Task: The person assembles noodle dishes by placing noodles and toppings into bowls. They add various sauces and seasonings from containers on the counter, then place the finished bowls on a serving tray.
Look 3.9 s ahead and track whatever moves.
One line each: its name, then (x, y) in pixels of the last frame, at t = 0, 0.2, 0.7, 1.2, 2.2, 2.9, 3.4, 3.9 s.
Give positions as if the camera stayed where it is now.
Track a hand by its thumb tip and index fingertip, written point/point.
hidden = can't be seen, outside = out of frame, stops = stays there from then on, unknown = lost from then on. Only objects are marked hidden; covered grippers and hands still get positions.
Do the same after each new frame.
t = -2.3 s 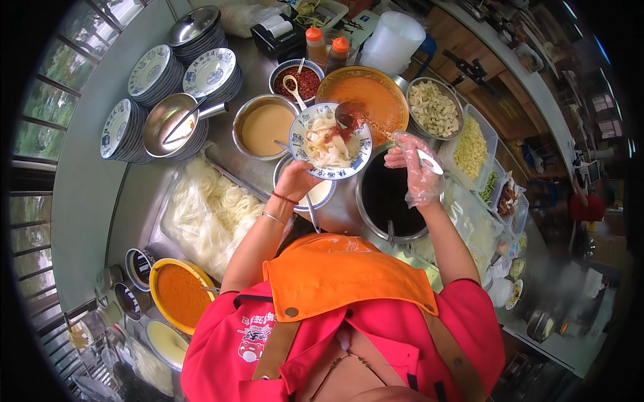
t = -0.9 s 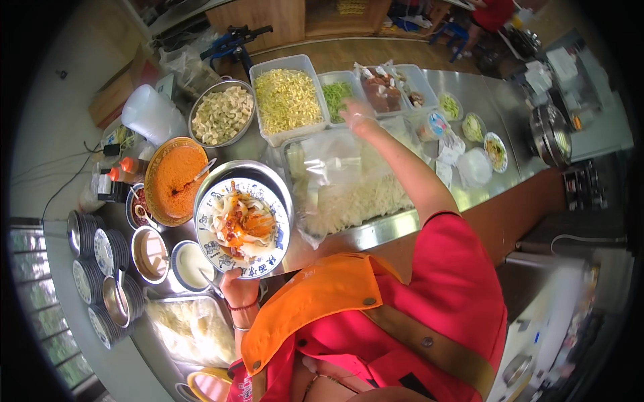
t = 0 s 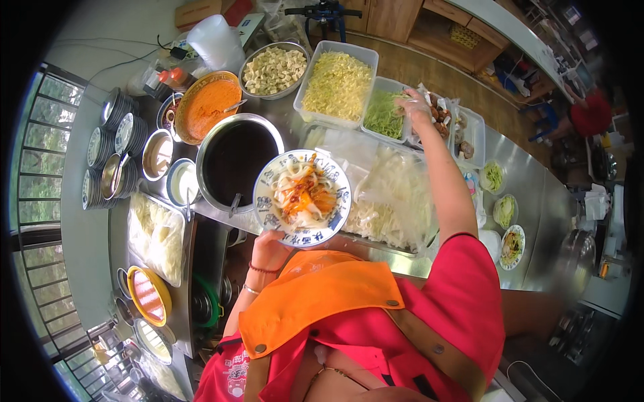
blue-and-white bowl of dressed noodles: (302, 197) (326, 183) (381, 193) (492, 217) (522, 210) (530, 210) stops
handful of shredded cucumber: (394, 98) (385, 112) (391, 184) (501, 217) (525, 208) (531, 209) stops
left hand: (280, 234)/(289, 209) (300, 213)/(313, 193) (351, 210)/(367, 193) (468, 223)/(476, 212) (431, 236)/(433, 228) (330, 252)/(340, 254) (215, 269)/(219, 264) (131, 168)/(127, 165)
right hand: (394, 100)/(400, 93) (383, 118)/(387, 105) (415, 189)/(415, 177) (512, 222)/(496, 216) (531, 220)/(522, 220) (394, 125)/(397, 105) (361, 94)/(360, 78) (383, 95)/(387, 90)

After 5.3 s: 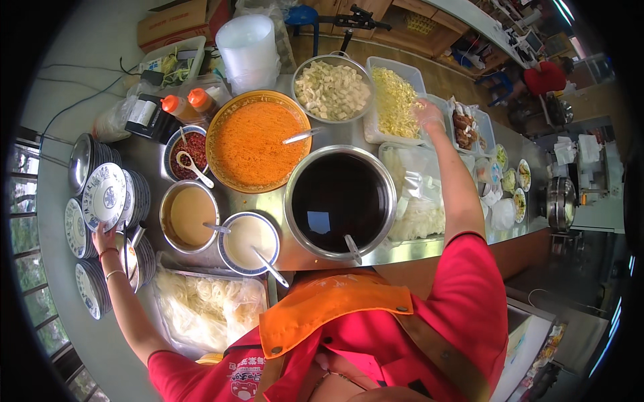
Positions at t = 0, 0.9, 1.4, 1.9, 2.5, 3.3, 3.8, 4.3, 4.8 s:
blue-and-white patterned bowl: (105, 196) (377, 157) (351, 169) (345, 185) (343, 168) (378, 173) (411, 209) (406, 214) (413, 219)
handful of bean sprouts: (411, 109) (386, 155) (347, 170) (342, 187) (339, 170) (369, 179) (397, 213) (393, 217) (400, 222)
handful of gluten cubes: hidden hidden hidden hidden (349, 84) (373, 163) (405, 203) (400, 207) (407, 212)
clear plastic cover sheet: (415, 181) (415, 181) (415, 181) (415, 181) (415, 181) (415, 181) (452, 187) (460, 186) (460, 186)
left hand: (109, 226)/(103, 219) (364, 178)/(364, 163) (341, 198)/(337, 178) (335, 217)/(330, 198) (335, 197)/(329, 178) (358, 205)/(357, 179) (384, 233)/(386, 211) (380, 238)/(381, 216) (387, 243)/(388, 220)
right hand: (414, 108)/(415, 100) (398, 154)/(387, 139) (349, 130)/(342, 128) (322, 107)/(315, 95) (345, 87)/(341, 79) (465, 171)/(459, 176) (425, 201)/(430, 202) (439, 210)/(440, 207) (441, 203)/(443, 199)

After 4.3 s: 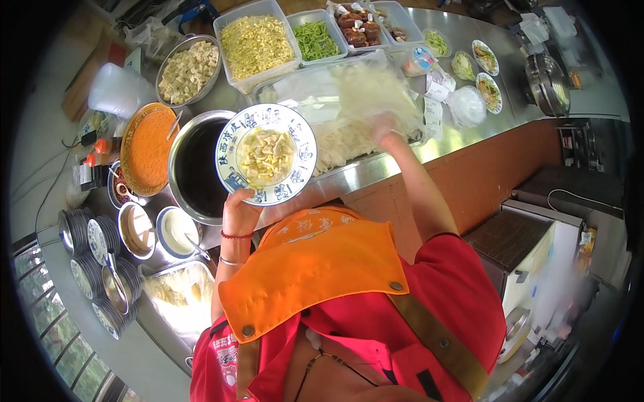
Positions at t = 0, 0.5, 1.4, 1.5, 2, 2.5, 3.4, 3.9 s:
blue-and-white patterned bowl: (266, 155) (274, 157) (282, 149) (284, 148) (302, 142) (334, 129) (309, 132) (295, 137)
handful of bean sprouts: (264, 163) (272, 165) (281, 157) (283, 156) (299, 151) (321, 143) hidden hidden
handful of gluten cubes: (269, 148) (277, 150) (283, 143) (285, 143) (302, 138) hidden hidden hidden
handful of wide white noodles: hidden hidden (387, 110) (388, 109) (409, 79) (339, 126) (308, 133) (295, 138)
left hand: (250, 191)/(254, 166) (257, 194)/(261, 167) (267, 183)/(271, 158) (267, 181)/(272, 155) (284, 169)/(293, 145) (313, 157)/(328, 136) (282, 164)/(296, 141) (274, 169)/(283, 142)
right hand: (370, 128)/(373, 124) (369, 120)/(371, 114) (394, 112)/(396, 92) (397, 113)/(399, 87) (404, 88)/(425, 40) (346, 135)/(350, 99) (367, 113)/(358, 122) (387, 84)/(391, 86)

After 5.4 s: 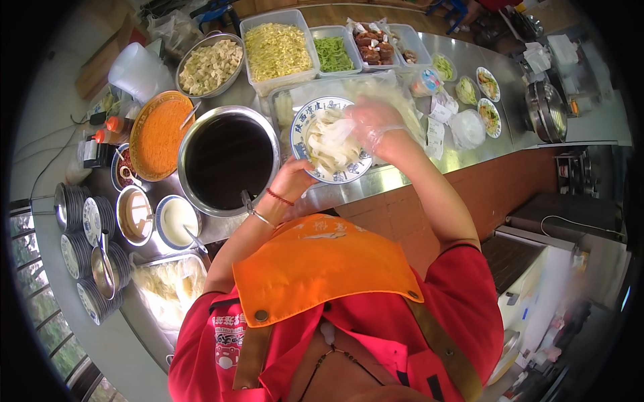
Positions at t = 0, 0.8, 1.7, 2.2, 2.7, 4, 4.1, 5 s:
blue-and-white patterned bowl: (333, 140) (334, 135) (225, 193) (177, 232) (166, 243) (188, 211) (190, 211) (202, 197)
metal dark sauce ladle: (247, 201) (247, 201) (247, 201) (247, 201) (247, 201) (254, 163) (253, 162) (186, 211)
handful of wide white noodles: (330, 143) (329, 129) (225, 193) (177, 231) (166, 242) (189, 211) (190, 211) (203, 199)
clear plastic cover sheet: (382, 95) (382, 95) (344, 124) (335, 140) (248, 178) stops
left hand: (313, 165)/(322, 144) (310, 162)/(324, 141) (227, 238)/(217, 209) (189, 271)/(175, 244) (173, 280)/(166, 255) (184, 247)/(186, 221) (184, 246)/(186, 219) (191, 226)/(197, 204)
right hand: (358, 129)/(352, 116) (330, 159)/(333, 145) (400, 176)/(395, 174) (314, 187)/(308, 184) (275, 213)/(270, 191) (268, 146)/(268, 150) (275, 143)/(275, 146) (226, 233)/(214, 218)

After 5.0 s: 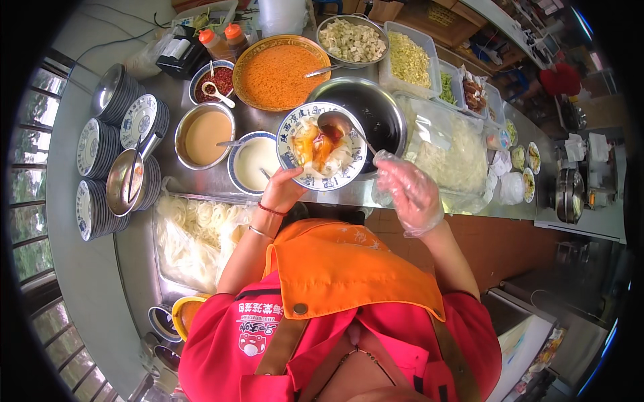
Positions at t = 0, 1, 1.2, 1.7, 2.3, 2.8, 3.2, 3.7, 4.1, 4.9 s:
blue-and-white patterned bowl: (322, 146) (318, 149) (325, 148) (294, 149) (206, 200) (217, 208) (218, 203) (234, 188) (218, 200) (213, 199)
metal dark sauce ladle: (364, 142) (405, 136) (388, 143) (372, 132) (352, 169) stops
metal white sauce ladle: (266, 174) (266, 174) (266, 174) (266, 174) (266, 174) (271, 158) (276, 160) (240, 194) (278, 169) (265, 194)
handful of wide white noodles: (322, 148) (318, 150) (325, 149) (294, 150) (208, 199) (217, 208) (220, 203) (234, 187) (219, 199) (214, 199)
left hand: (298, 168)/(306, 151) (293, 170)/(301, 155) (299, 166)/(308, 151) (273, 176)/(281, 156) (205, 234)/(202, 211) (217, 242)/(214, 220) (218, 236)/(217, 216) (230, 222)/(230, 200) (220, 234)/(217, 213) (219, 233)/(214, 214)
right hand: (387, 182)/(383, 163) (435, 140)/(425, 138) (419, 153)/(409, 148) (381, 168)/(373, 153) (311, 195)/(306, 172) (286, 157)/(281, 155) (305, 159)/(296, 156) (284, 202)/(264, 191) (298, 182)/(287, 180) (224, 134)/(217, 131)

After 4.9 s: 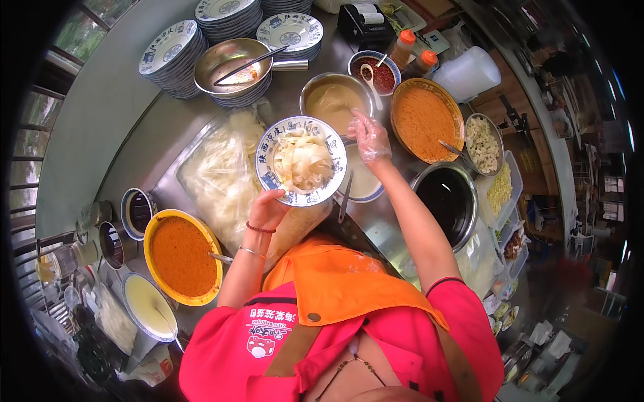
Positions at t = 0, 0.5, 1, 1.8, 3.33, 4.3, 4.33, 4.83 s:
blue-and-white patterned bowl: (301, 161) (292, 149) (317, 130) (283, 139) (303, 140) (332, 125) (330, 126) (320, 146)
metal sesame sauce ladle: (347, 129) (360, 113) (349, 132) (354, 124) (356, 145) stops
handful of wide white noodles: (302, 161) (294, 150) (318, 133) (284, 140) (304, 140) (332, 126) (331, 128) (321, 147)
left hand: (281, 192)/(288, 172) (277, 177)/(282, 157) (299, 155)/(309, 135) (268, 170)/(272, 147) (284, 171)/(290, 151) (308, 151)/(320, 134) (306, 153)/(317, 135) (295, 175)/(305, 153)
right hand: (357, 121)/(351, 113) (381, 117)/(374, 114) (379, 166)/(371, 150) (373, 131)/(364, 128) (388, 90)/(387, 90) (393, 96)/(393, 92) (391, 96)/(391, 92) (458, 161)/(460, 161)

